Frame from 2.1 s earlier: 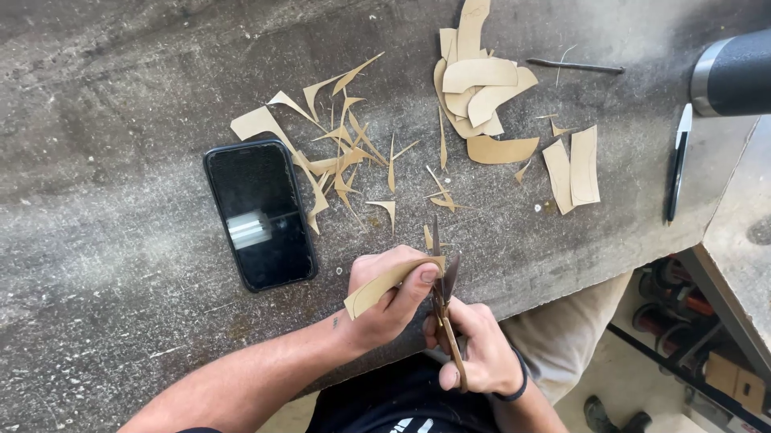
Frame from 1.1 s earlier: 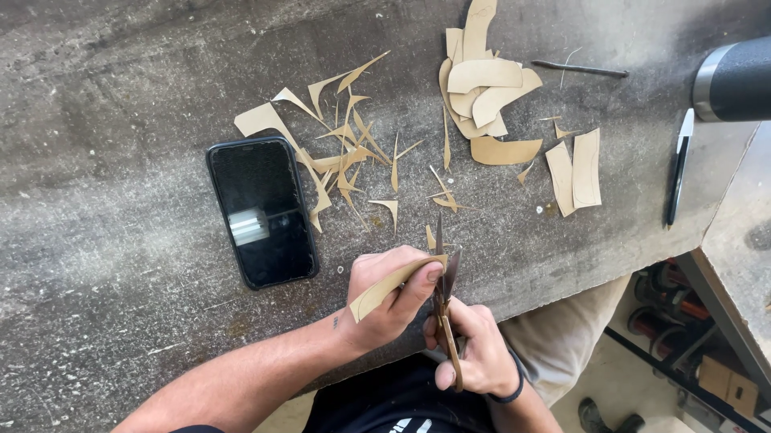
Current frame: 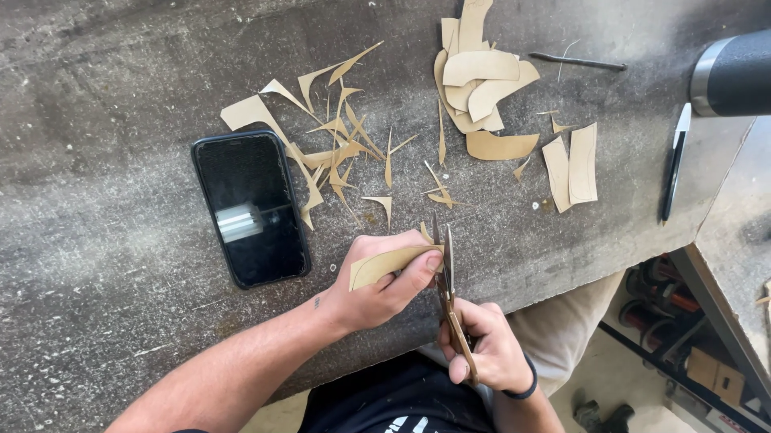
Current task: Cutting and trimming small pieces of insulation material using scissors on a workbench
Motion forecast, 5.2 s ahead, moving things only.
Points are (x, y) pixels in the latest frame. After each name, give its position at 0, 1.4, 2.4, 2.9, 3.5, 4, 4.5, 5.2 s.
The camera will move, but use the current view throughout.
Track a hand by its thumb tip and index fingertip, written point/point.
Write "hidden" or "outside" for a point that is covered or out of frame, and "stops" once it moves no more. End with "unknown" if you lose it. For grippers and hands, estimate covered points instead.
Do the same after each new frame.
scissors with brass handles: (448, 303) (457, 329) (461, 331) (459, 332) (457, 332) (457, 330) stops
tan insulation paper piece: (392, 261) (409, 269) (421, 265) (421, 268) (425, 282) (427, 284) (434, 292) (434, 294)
left hand: (435, 254)/(424, 275) (436, 296)/(417, 312) (433, 274)/(392, 289) (432, 279)/(406, 304) (437, 295)/(416, 320) (435, 289)/(407, 323) (441, 294)/(404, 322) (439, 294)/(412, 334)
right hand: (458, 374)/(448, 346) (468, 394)/(468, 369) (468, 393)/(468, 368) (464, 393)/(465, 370) (460, 394)/(463, 368) (467, 392)/(457, 363) (464, 394)/(433, 350) (453, 389)/(429, 346)

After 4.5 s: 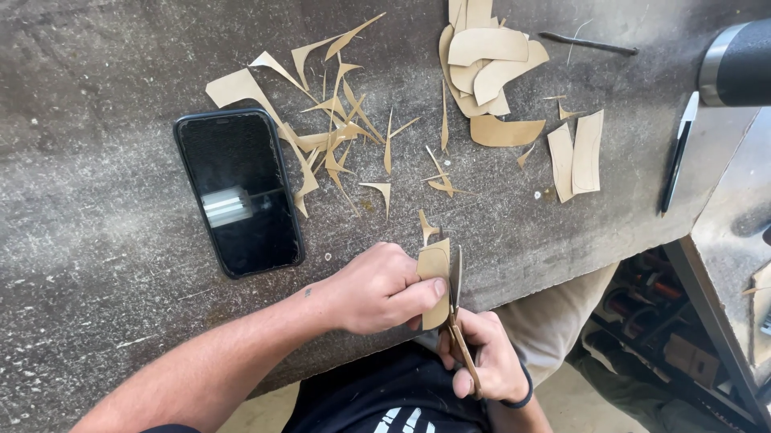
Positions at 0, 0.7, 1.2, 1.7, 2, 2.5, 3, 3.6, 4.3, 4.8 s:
scissors with brass handles: (454, 320) (452, 318) (452, 320) (456, 322) (459, 323) (475, 331) (479, 335) (472, 336) (460, 337) (471, 337)
tan insulation paper piece: (434, 284) (434, 287) (429, 291) (428, 291) (431, 292) (439, 290) (443, 291) (414, 307) (400, 320) (393, 325)
left hand: (441, 286)/(402, 315) (439, 287)/(410, 327) (437, 292)/(411, 334) (434, 295)/(401, 334) (433, 299)/(396, 333) (430, 304)/(387, 309) (430, 305)/(389, 295) (443, 284)/(399, 290) (430, 294)/(394, 294) (424, 299)/(398, 309)
right hand: (464, 389)/(430, 343) (452, 384)/(425, 338) (451, 384)/(451, 358) (455, 384)/(456, 357) (456, 386)/(459, 360) (474, 392)/(476, 366) (476, 394)/(481, 370) (472, 397)/(481, 374) (460, 400)/(468, 374) (478, 402)/(476, 374)

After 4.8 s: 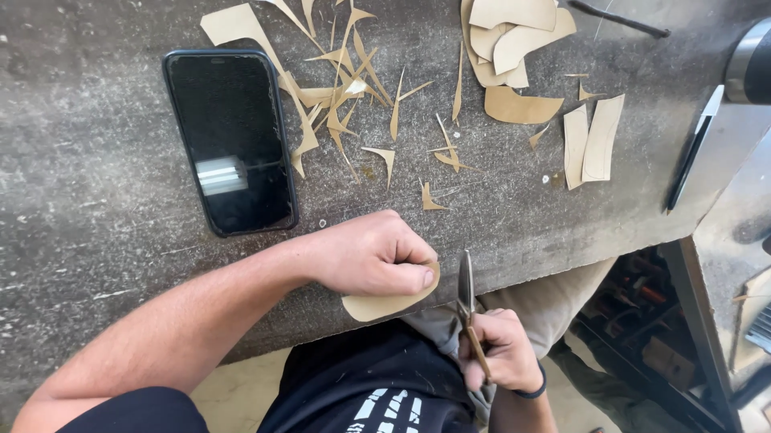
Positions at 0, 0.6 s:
scissors with brass handles: (467, 320) (650, 276)
tan insulation paper piece: (392, 300) (557, 119)
left hand: (425, 275)/(398, 283) (558, 127)/(560, 98)
right hand: (471, 384)/(469, 358) (608, 319)/(587, 283)

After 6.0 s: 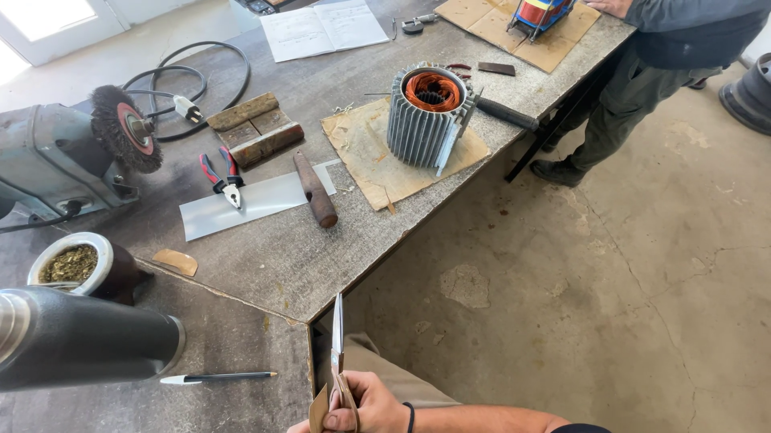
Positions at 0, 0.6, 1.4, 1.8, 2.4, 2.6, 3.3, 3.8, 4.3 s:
scissors with brass handles: (337, 366) (335, 365) (348, 366) (360, 357) (354, 339) (309, 398) outside stops
tan insulation paper piece: (318, 411) (319, 412) (310, 431) outside outside outside stops
right hand: (328, 419)/(337, 409) (326, 419)/(335, 409) (328, 421)/(338, 407) (336, 415)/(344, 408) (324, 406)/(337, 393) outside outside outside outside

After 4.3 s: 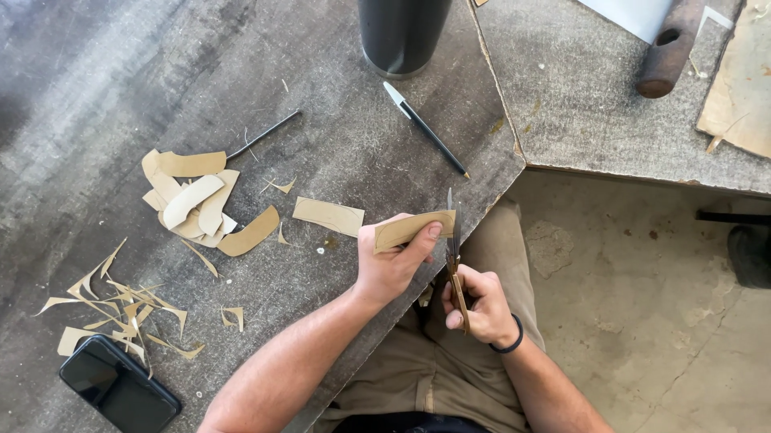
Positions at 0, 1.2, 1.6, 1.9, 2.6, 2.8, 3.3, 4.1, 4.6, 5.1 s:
scissors with brass handles: (453, 263) (445, 264) (441, 269) (438, 273) (430, 279) (429, 279) (432, 282) (430, 282) (431, 278) (434, 274)
tan insulation paper piece: (414, 230) (393, 219) (383, 222) (373, 224) (357, 231) (356, 232) (372, 244) (382, 256) (379, 257) (393, 245)
left hand: (441, 226)/(438, 241) (413, 227)/(414, 229) (403, 237)/(402, 243) (396, 242)/(392, 248) (373, 253)/(373, 254) (373, 255)/(371, 257) (388, 265)/(385, 269) (388, 276)/(383, 283) (388, 279)/(380, 285) (389, 226)/(392, 238)
right hand: (444, 327)/(444, 302) (441, 327)/(446, 305) (438, 331)/(444, 309) (436, 333)/(442, 311) (433, 338)/(443, 316) (434, 337)/(443, 317) (436, 345)/(442, 319) (434, 345)/(439, 319) (431, 339)/(439, 316) (432, 333)/(439, 312)

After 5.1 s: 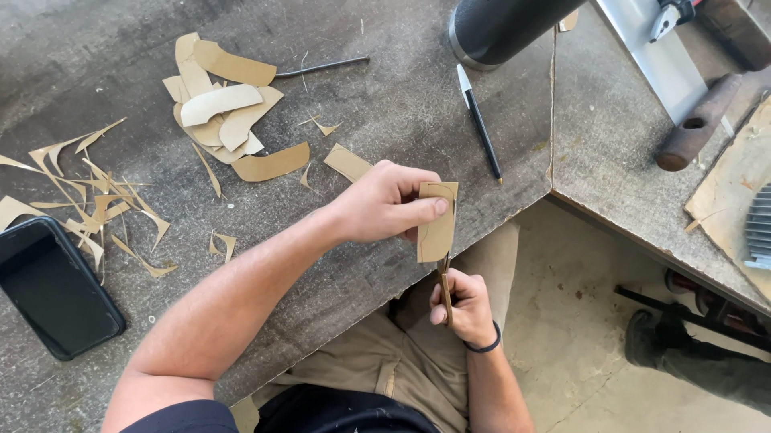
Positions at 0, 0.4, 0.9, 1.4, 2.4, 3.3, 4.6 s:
scissors with brass handles: (445, 265) (453, 266) (451, 265) (441, 266) (432, 272) (427, 276) (425, 280)
tan insulation paper piece: (436, 221) (441, 247) (436, 248) (415, 249) (385, 252) (366, 253) (366, 253)
left hand: (439, 202)/(435, 214) (443, 227)/(438, 237) (440, 224)/(436, 237) (428, 230)/(413, 244) (403, 239)/(393, 248) (380, 241)/(373, 251) (387, 247)/(369, 255)
right hand: (431, 320)/(435, 303) (438, 323)/(434, 300) (433, 322)/(434, 301) (430, 328)/(433, 306) (423, 332)/(429, 309) (424, 336)/(431, 315) (425, 342)/(428, 319)

